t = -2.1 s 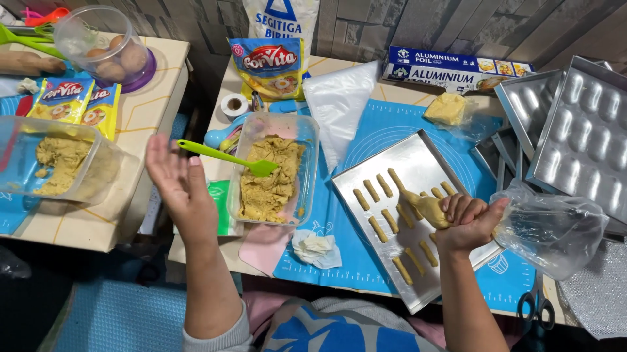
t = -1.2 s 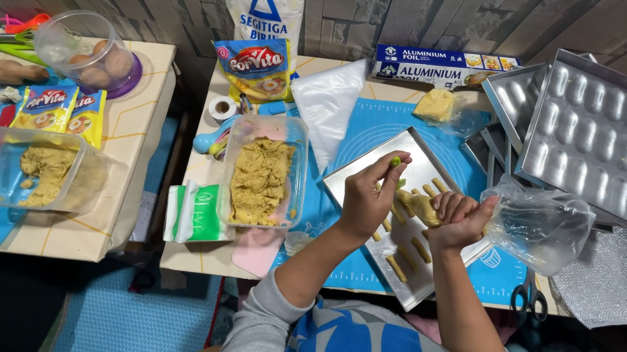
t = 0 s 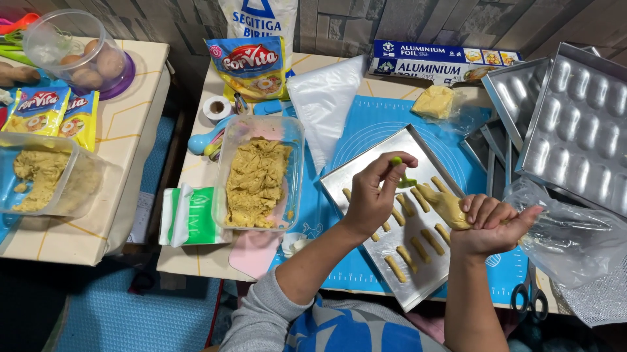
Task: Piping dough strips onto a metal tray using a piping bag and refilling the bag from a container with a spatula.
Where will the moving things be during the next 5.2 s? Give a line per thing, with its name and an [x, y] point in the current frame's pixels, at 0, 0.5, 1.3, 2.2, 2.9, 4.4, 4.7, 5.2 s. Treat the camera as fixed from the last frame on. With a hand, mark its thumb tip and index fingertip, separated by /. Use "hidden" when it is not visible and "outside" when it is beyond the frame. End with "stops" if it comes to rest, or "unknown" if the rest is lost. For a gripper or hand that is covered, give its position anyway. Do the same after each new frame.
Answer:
green silicone spatula: [403, 174] [386, 187] [354, 183] [222, 168] [219, 174] stops
clear piping bag filled with dough: [505, 222] [490, 207] [504, 212] [551, 234] [522, 239] [435, 173] [439, 174] [449, 187]
left hand: [403, 167]/[414, 161] [369, 166]/[377, 189] [308, 213]/[340, 220] [167, 157]/[187, 158] [432, 236]/[441, 228] [364, 156]/[366, 156] [373, 159]/[374, 158] [399, 168]/[391, 160]
right hand: [541, 211]/[488, 232] [510, 191]/[466, 216] [534, 198]/[486, 223] [610, 236]/[541, 250] [561, 233]/[501, 255] [464, 167]/[468, 165] [453, 200]/[461, 198] [483, 222]/[465, 225]

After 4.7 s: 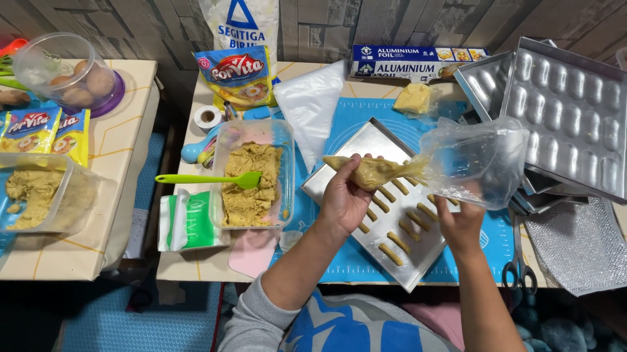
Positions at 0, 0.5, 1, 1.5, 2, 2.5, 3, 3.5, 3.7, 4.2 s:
clear piping bag filled with dough: [419, 168] [429, 178] [451, 216] [434, 219] [435, 214] [440, 221] [440, 209] [434, 220] [414, 222] [442, 207]
left hand: [357, 158]/[358, 158] [381, 163]/[373, 158] [412, 199]/[394, 185] [413, 203]/[395, 196] [384, 178]/[376, 180] [407, 193]/[393, 193] [379, 180]/[371, 181] [392, 196]/[381, 194] [402, 203]/[388, 201] [375, 181]/[368, 180]
right hand: [436, 193]/[443, 190] [465, 210]/[449, 215] [424, 215]/[428, 208] [401, 222]/[410, 224] [413, 219]/[418, 213] [408, 211]/[414, 210] [426, 223]/[422, 206] [421, 214]/[431, 211] [421, 220]/[430, 215] [434, 215]/[442, 203]

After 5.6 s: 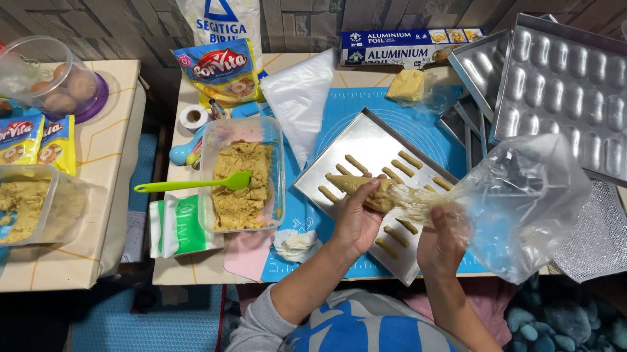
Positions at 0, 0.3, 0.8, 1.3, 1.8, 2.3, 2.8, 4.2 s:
clear piping bag filled with dough: [449, 202] [427, 208] [445, 198] [439, 208] [442, 208] [456, 216] [477, 176] [459, 151]
left hand: [377, 181]/[372, 174] [409, 195]/[391, 188] [370, 174]/[361, 170] [374, 180]/[361, 173] [395, 190]/[379, 180] [388, 184]/[376, 179] [420, 152]/[418, 157] [395, 140]/[401, 152]
right hand: [434, 206]/[445, 192] [413, 211]/[406, 205] [437, 208]/[432, 203] [400, 213]/[399, 215] [395, 222]/[393, 208] [402, 217]/[423, 175] [467, 155]/[444, 181] [448, 129]/[429, 158]

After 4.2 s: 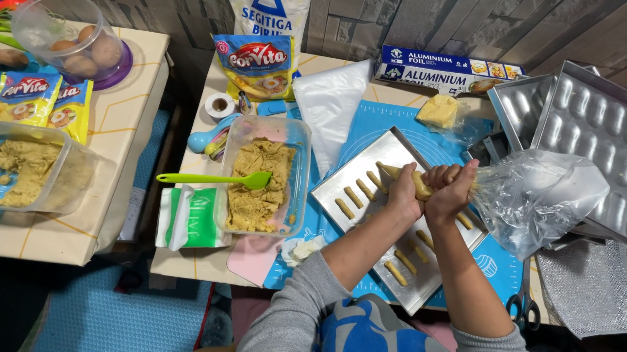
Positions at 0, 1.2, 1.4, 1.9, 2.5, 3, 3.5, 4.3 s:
green silicone spatula: [216, 179] [216, 179] [216, 179] [216, 179] [216, 179] [216, 179] [216, 179] [363, 177]
clear piping bag filled with dough: [482, 187] [492, 200] stops
left hand: [417, 163]/[419, 175] [421, 176]/[425, 185] [421, 178]/[426, 187] [422, 180]/[430, 191] [421, 181]/[429, 190] [432, 193]/[421, 202] [179, 202]/[109, 197] [354, 182]/[356, 167]
right hand: [477, 164]/[451, 189] [492, 179]/[462, 200] [493, 181]/[464, 202] [496, 183]/[465, 205] [495, 182]/[466, 204] [494, 178]/[465, 201] [490, 181]/[461, 203] [488, 184]/[460, 205]

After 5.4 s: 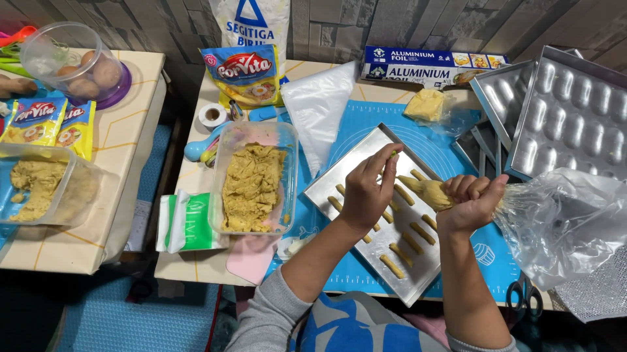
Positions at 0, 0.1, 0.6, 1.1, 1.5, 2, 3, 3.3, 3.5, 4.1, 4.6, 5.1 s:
green silicone spatula: [391, 158] [390, 159] [360, 161] [377, 160] [386, 155] [376, 167] [223, 167] [314, 183] [363, 168] [376, 176] [378, 178] [361, 172]
clear piping bag filled with dough: [507, 200] [508, 201] [505, 195] [491, 190] [499, 192] [496, 188] [502, 191] [509, 191] [511, 188] [485, 181] [483, 181] [478, 182]
left hand: [395, 159]/[400, 144] [393, 159]/[398, 144] [348, 165]/[350, 152] [372, 158]/[373, 143] [389, 155]/[392, 139] [371, 165]/[377, 150] [197, 163]/[192, 153] [287, 178]/[295, 175] [334, 158]/[350, 172] [360, 155]/[368, 177] [360, 157]/[369, 177] [331, 155]/[345, 175]
right hand: [507, 182]/[473, 205] [507, 182]/[473, 205] [511, 171]/[477, 198] [488, 168]/[459, 192] [494, 172]/[465, 196] [496, 167]/[466, 191] [510, 168]/[477, 198] [519, 166]/[486, 196] [512, 165]/[481, 192] [482, 158]/[456, 183] [476, 159]/[452, 185] [473, 159]/[449, 186]

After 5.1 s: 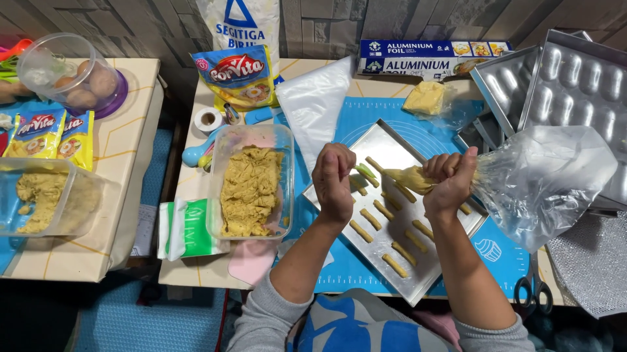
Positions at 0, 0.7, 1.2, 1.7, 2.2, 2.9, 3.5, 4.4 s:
green silicone spatula: [360, 170] [290, 177] [217, 184] [202, 184] stops
clear piping bag filled with dough: [482, 176] [523, 186] [535, 191] [539, 194] [483, 210] [468, 215] [491, 174] [477, 159]
left hand: [326, 155]/[342, 175] [228, 201]/[245, 201] [170, 166]/[193, 169] [253, 202]/[237, 178] [404, 169]/[404, 176] [416, 171]/[409, 177] [425, 143]/[430, 158] [411, 144]/[419, 153]
right hand: [477, 152]/[452, 180] [529, 163]/[493, 192] [545, 169]/[504, 196] [548, 176]/[507, 204] [462, 188]/[449, 200] [418, 201]/[427, 204] [476, 148]/[449, 157] [466, 130]/[437, 147]

